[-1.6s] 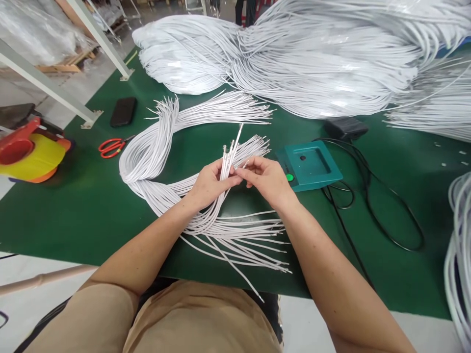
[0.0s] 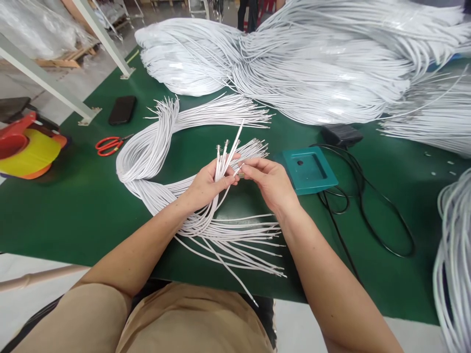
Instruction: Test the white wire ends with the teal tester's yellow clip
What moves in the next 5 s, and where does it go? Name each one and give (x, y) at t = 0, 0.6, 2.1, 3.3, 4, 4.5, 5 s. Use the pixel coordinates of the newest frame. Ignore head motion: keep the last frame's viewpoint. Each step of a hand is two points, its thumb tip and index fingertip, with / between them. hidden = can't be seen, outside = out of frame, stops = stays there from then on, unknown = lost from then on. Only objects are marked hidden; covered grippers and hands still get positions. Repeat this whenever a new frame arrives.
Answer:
left hand: (238, 178)/(238, 159) (238, 181)/(240, 166) (237, 179)/(238, 163) (236, 179)/(236, 166) (240, 182)/(236, 169) (240, 184)/(236, 173) (235, 177)/(234, 166)
right hand: (241, 166)/(241, 166) (242, 163)/(235, 167) (245, 171)/(239, 177) (242, 171)/(240, 179) (261, 169)/(255, 172) (272, 160)/(271, 149) (220, 196)/(222, 199)

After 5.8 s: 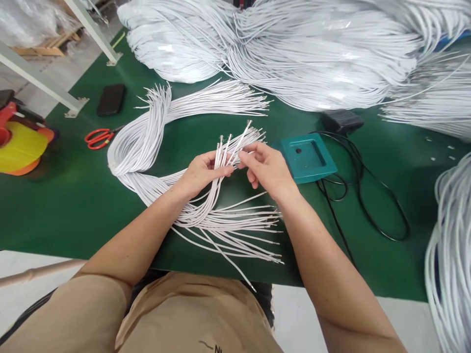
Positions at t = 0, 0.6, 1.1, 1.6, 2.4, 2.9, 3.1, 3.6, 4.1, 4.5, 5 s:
left hand: (236, 170)/(233, 159) (237, 168)/(223, 165) (240, 173)/(224, 167) (235, 167)/(230, 153) (236, 168)/(234, 156) (237, 171)/(235, 159) (236, 172)/(233, 160) (231, 165)/(229, 162) (238, 180)/(230, 171) (234, 169)/(220, 166) (235, 170)/(222, 166)
right hand: (237, 154)/(239, 159) (232, 155)/(236, 163) (234, 149)/(238, 165) (234, 151)/(235, 162) (259, 160)/(253, 162) (260, 153)/(260, 148) (270, 148)/(273, 133) (214, 195)/(217, 207) (242, 144)/(247, 153) (222, 160)/(232, 159) (234, 154)/(236, 161)

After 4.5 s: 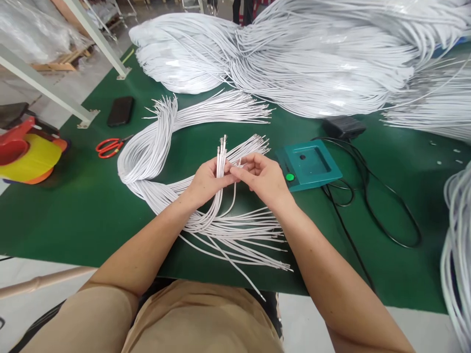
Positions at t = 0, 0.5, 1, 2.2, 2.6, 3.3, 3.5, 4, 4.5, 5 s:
left hand: (240, 177)/(226, 173) (241, 177)/(227, 173) (246, 183)/(229, 179) (240, 178)/(241, 160) (242, 178)/(239, 163) (242, 181)/(240, 166) (240, 181)/(239, 166) (240, 182)/(238, 169) (239, 178)/(237, 170) (240, 175)/(241, 170)
right hand: (229, 168)/(237, 166) (240, 162)/(242, 169) (242, 154)/(245, 172) (244, 164)/(240, 171) (263, 166)/(257, 163) (259, 164)/(256, 174) (260, 164)/(257, 174) (275, 155)/(278, 139) (225, 208)/(226, 212) (249, 173)/(244, 182)

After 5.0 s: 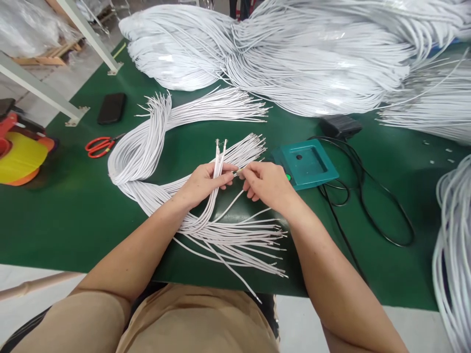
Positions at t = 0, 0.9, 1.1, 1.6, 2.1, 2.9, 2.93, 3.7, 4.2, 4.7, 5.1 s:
bunch of white wires: (214, 190) (212, 200) (214, 202) (212, 193) (215, 198) (211, 194) (211, 194) (213, 191) (216, 194) (218, 196) (215, 193)
left hand: (236, 175)/(237, 170) (236, 195)/(218, 186) (239, 194)/(221, 185) (237, 181)/(221, 174) (243, 183)/(228, 179) (237, 177)/(239, 157) (237, 177)/(239, 158) (236, 174)/(235, 161) (239, 179)/(235, 165) (239, 182)/(235, 168) (236, 181)/(232, 167)
right hand: (245, 173)/(240, 182) (236, 163)/(245, 165) (227, 166)/(241, 170) (233, 165)/(243, 173) (235, 154)/(240, 177) (237, 165)/(237, 170) (236, 166)/(237, 170) (243, 168)/(240, 172) (261, 168)/(255, 170) (262, 164)/(257, 163) (274, 153)/(277, 140)

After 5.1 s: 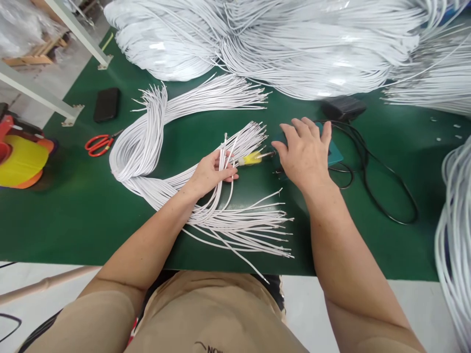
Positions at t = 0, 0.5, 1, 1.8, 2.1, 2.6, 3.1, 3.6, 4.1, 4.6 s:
bunch of white wires: (219, 184) (227, 198) (231, 211) (225, 201) (221, 197) (219, 186) (221, 188) (221, 187) stops
left hand: (239, 170)/(234, 157) (252, 191)/(251, 183) (262, 209)/(260, 201) (260, 188)/(251, 178) (250, 180)/(237, 170) (246, 170)/(242, 142) (248, 173)/(251, 150) (245, 173)/(245, 150) (244, 170)/(242, 153) (244, 171)/(240, 154)
right hand: (276, 140)/(278, 126) (332, 115)/(313, 121) (317, 120)/(308, 133) (289, 126)/(274, 136) (253, 160)/(244, 166) (251, 161)/(239, 160) (246, 162)/(246, 168) (253, 146)/(249, 151) (251, 158)/(247, 159) (263, 156)/(256, 158)

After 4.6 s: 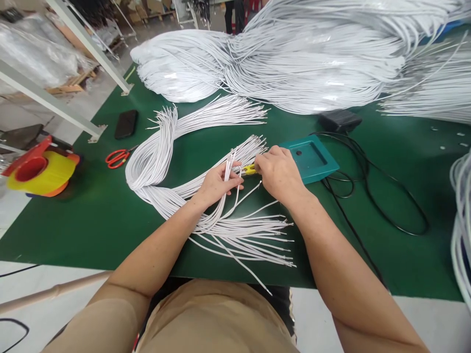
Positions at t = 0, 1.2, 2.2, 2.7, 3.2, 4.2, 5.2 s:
bunch of white wires: (223, 192) (224, 195) (219, 195) (223, 206) (216, 196) stops
left hand: (245, 180)/(242, 165) (241, 183)/(239, 169) (235, 172)/(235, 177) (245, 190)/(243, 190) (233, 175)/(230, 168) (242, 182)/(227, 181) (240, 177)/(222, 179)
right hand: (263, 166)/(257, 169) (269, 154)/(274, 136) (244, 170)/(245, 168) (255, 158)/(254, 165) (238, 223)/(239, 221) (232, 165)/(238, 175) (236, 163)/(248, 178)

